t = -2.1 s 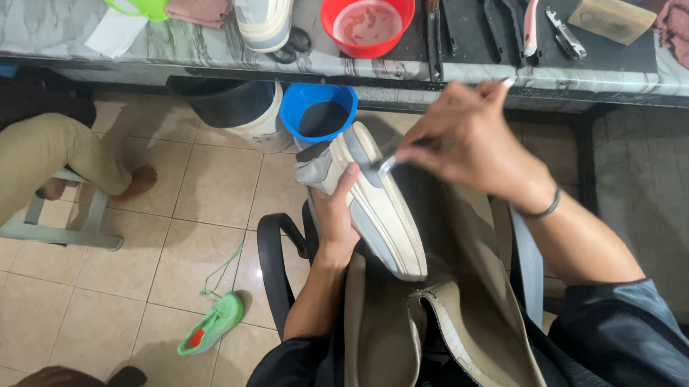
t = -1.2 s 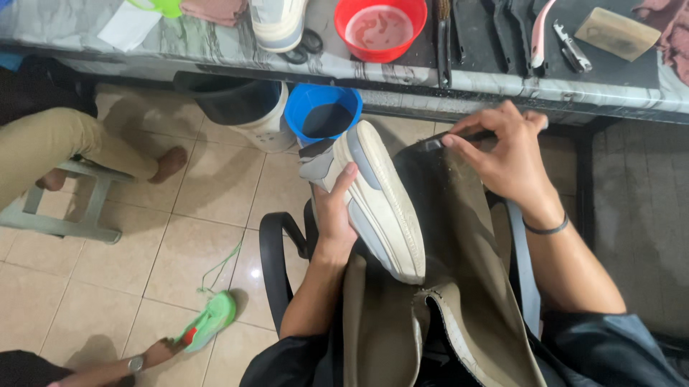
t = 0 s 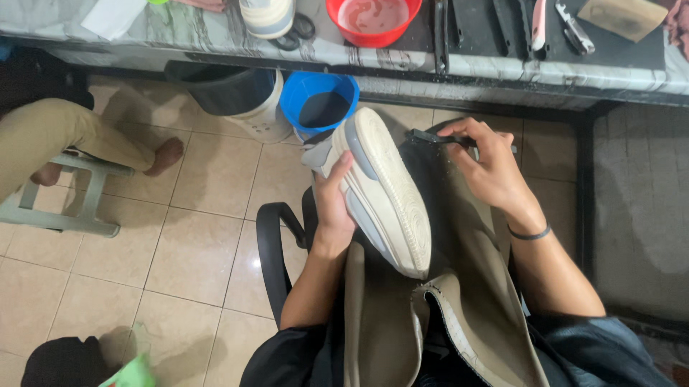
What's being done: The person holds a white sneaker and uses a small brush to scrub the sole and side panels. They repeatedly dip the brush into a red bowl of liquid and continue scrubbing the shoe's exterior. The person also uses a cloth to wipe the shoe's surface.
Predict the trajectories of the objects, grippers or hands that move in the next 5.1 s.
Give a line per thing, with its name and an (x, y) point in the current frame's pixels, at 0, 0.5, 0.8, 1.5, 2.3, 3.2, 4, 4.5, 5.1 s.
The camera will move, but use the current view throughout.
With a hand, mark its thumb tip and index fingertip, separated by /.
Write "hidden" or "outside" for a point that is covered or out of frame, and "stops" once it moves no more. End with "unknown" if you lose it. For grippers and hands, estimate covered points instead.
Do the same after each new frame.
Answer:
small black scrubbing brush: (454, 140) (446, 135) (432, 143) (425, 138) (444, 129) (430, 136) (463, 117) (445, 132) (460, 109)
left hand: (351, 152)/(337, 132) (339, 173)/(337, 143) (341, 181)/(341, 148) (335, 178)/(338, 144) (335, 186)/(319, 148) (347, 187)/(337, 147) (341, 176)/(331, 136) (352, 179)/(339, 139) (353, 180)/(339, 143)
right hand: (453, 152)/(443, 142) (426, 144)/(429, 144) (410, 156)/(414, 155) (399, 149)/(402, 146) (419, 139)/(417, 138) (403, 148)/(403, 147) (436, 128)/(437, 122) (410, 147)/(413, 142) (428, 117)/(427, 117)

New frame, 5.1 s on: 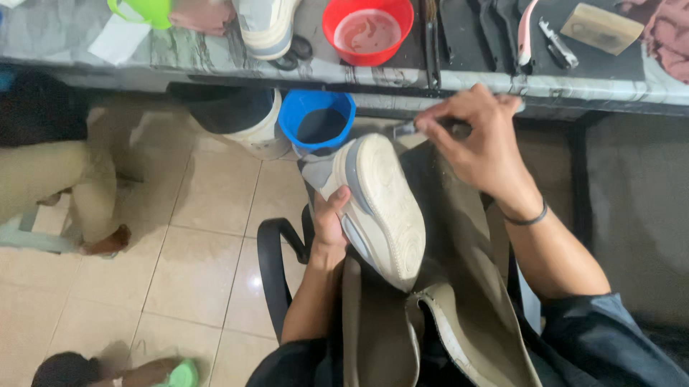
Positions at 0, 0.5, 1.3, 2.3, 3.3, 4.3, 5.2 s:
white sneaker with grey-blue panels: (372, 211) (375, 211) (372, 209) (370, 205) (381, 211) (388, 216) (392, 219)
small black scrubbing brush: (452, 119) (418, 145) (440, 132) (457, 143) (439, 118) (426, 134) (406, 104)
left hand: (352, 191)/(337, 155) (357, 194)/(343, 155) (349, 188)/(338, 155) (336, 186)/(324, 153) (331, 183)/(344, 163) (340, 184)/(360, 170) (348, 184)/(369, 173)
right hand: (422, 128)/(422, 128) (392, 156)/(394, 152) (413, 148)/(415, 143) (425, 157)/(428, 153) (411, 142)/(412, 135) (395, 177)/(400, 173) (362, 143)/(407, 148)

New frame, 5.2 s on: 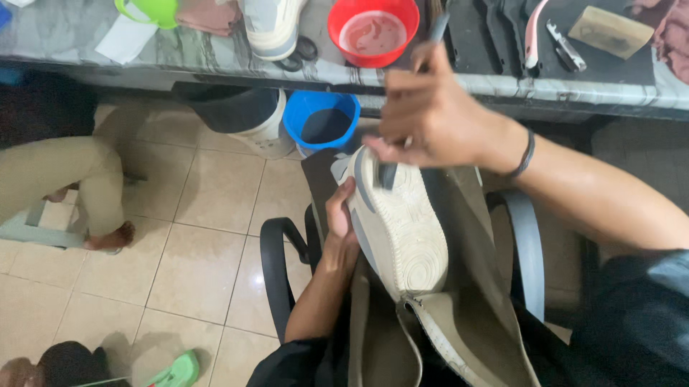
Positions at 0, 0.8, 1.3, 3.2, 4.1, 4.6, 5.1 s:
white sneaker with grey-blue panels: (395, 221) (395, 218) (396, 218) (378, 186) (383, 197) (371, 190) (358, 186)
small black scrubbing brush: (411, 108) (417, 117) (419, 124) (489, 36) stops
crumpled pink cloth: (668, 37) (668, 37) (668, 37) hidden (423, 163) (434, 170) (409, 195)
left hand: (351, 185)/(373, 175) (352, 180)/(373, 169) (352, 176)/(373, 163) (380, 154)/(354, 133) (393, 168)/(356, 140) (376, 169)/(337, 143) (355, 163)/(317, 141)
right hand: (366, 145)/(412, 152) (375, 155)/(412, 160) (366, 153)/(404, 159) unknown

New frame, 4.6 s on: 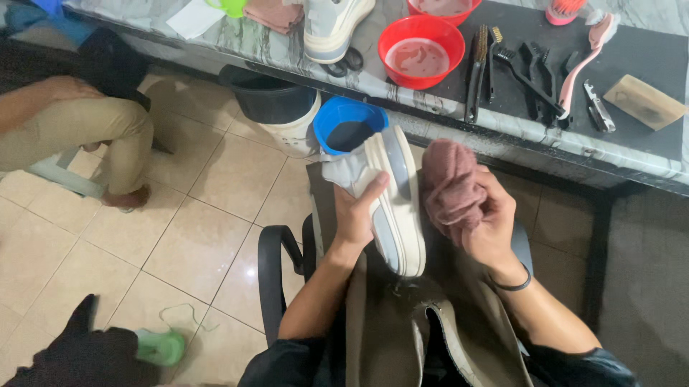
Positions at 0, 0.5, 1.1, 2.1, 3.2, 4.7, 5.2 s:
white sneaker with grey-blue panels: (388, 199) (375, 192) (383, 200) (378, 201) (387, 206) (387, 220) (371, 198)
crumpled pink cloth: (452, 188) (424, 206) (427, 183) (431, 192) (425, 182) (598, 124) outside
left hand: (396, 180)/(365, 149) (378, 170)/(347, 143) (395, 184)/(363, 148) (382, 178)/(349, 142) (398, 186)/(371, 147) (347, 198)/(361, 169) (381, 190)/(363, 164)
right hand: (448, 203)/(449, 193) (416, 225)/(421, 207) (424, 188)/(422, 200) (433, 198)/(427, 208) (414, 216)/(422, 187) (611, 109)/(622, 98) (687, 85)/(684, 110)

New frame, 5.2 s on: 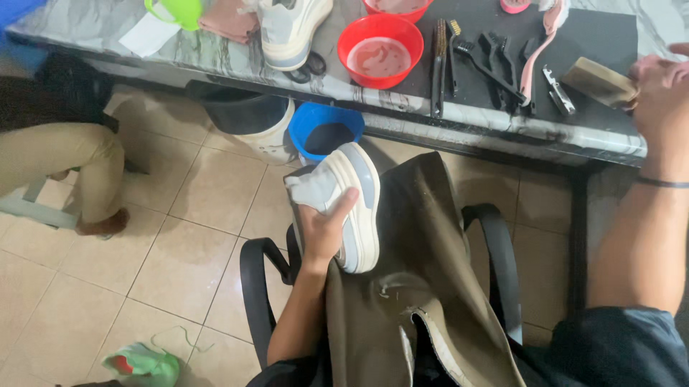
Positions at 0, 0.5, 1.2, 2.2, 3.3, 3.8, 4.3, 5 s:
white sneaker with grey-blue panels: (344, 204) (352, 187) (342, 146) (358, 187) (380, 237) stops
small black scrubbing brush: (490, 72) (490, 72) (490, 72) (409, 8) (437, 86) (443, 121) (441, 134) (460, 149)
crumpled pink cloth: (657, 73) (640, 104) stops
left hand: (354, 195)/(333, 170) (377, 205)/(355, 206) (361, 174)/(338, 179) (332, 146)/(332, 135) (363, 181)/(373, 178) stops
right hand: (639, 63)/(639, 87) (529, 80)/(525, 79) (502, 76)/(518, 84) (440, 15)/(401, 9) (455, 79)/(460, 78) (432, 104)/(460, 118) (424, 122)/(452, 135) (449, 128)/(471, 153)

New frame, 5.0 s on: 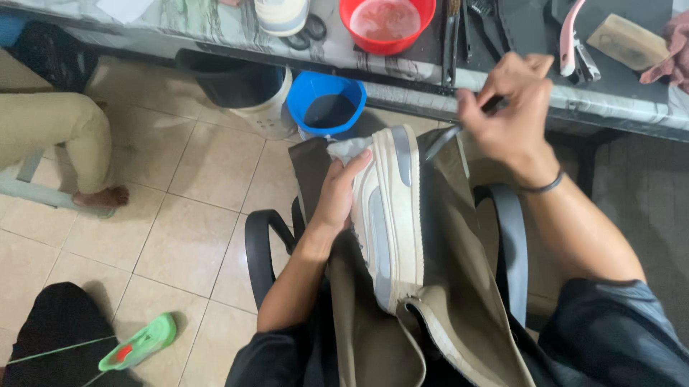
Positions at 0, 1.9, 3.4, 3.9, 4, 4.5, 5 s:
small black scrubbing brush: (477, 115) (437, 57) (422, 104) (427, 120) (432, 94) (422, 131) (425, 113)
left hand: (369, 159)/(378, 150) (371, 141)/(387, 143) (385, 148)/(406, 141) (382, 148)/(397, 147) stops
right hand: (462, 93)/(485, 120) (424, 55)/(450, 60) (395, 110)/(423, 114) (400, 119)/(432, 126) (411, 102)/(440, 109) (403, 122)/(427, 129) (404, 116)/(421, 131)

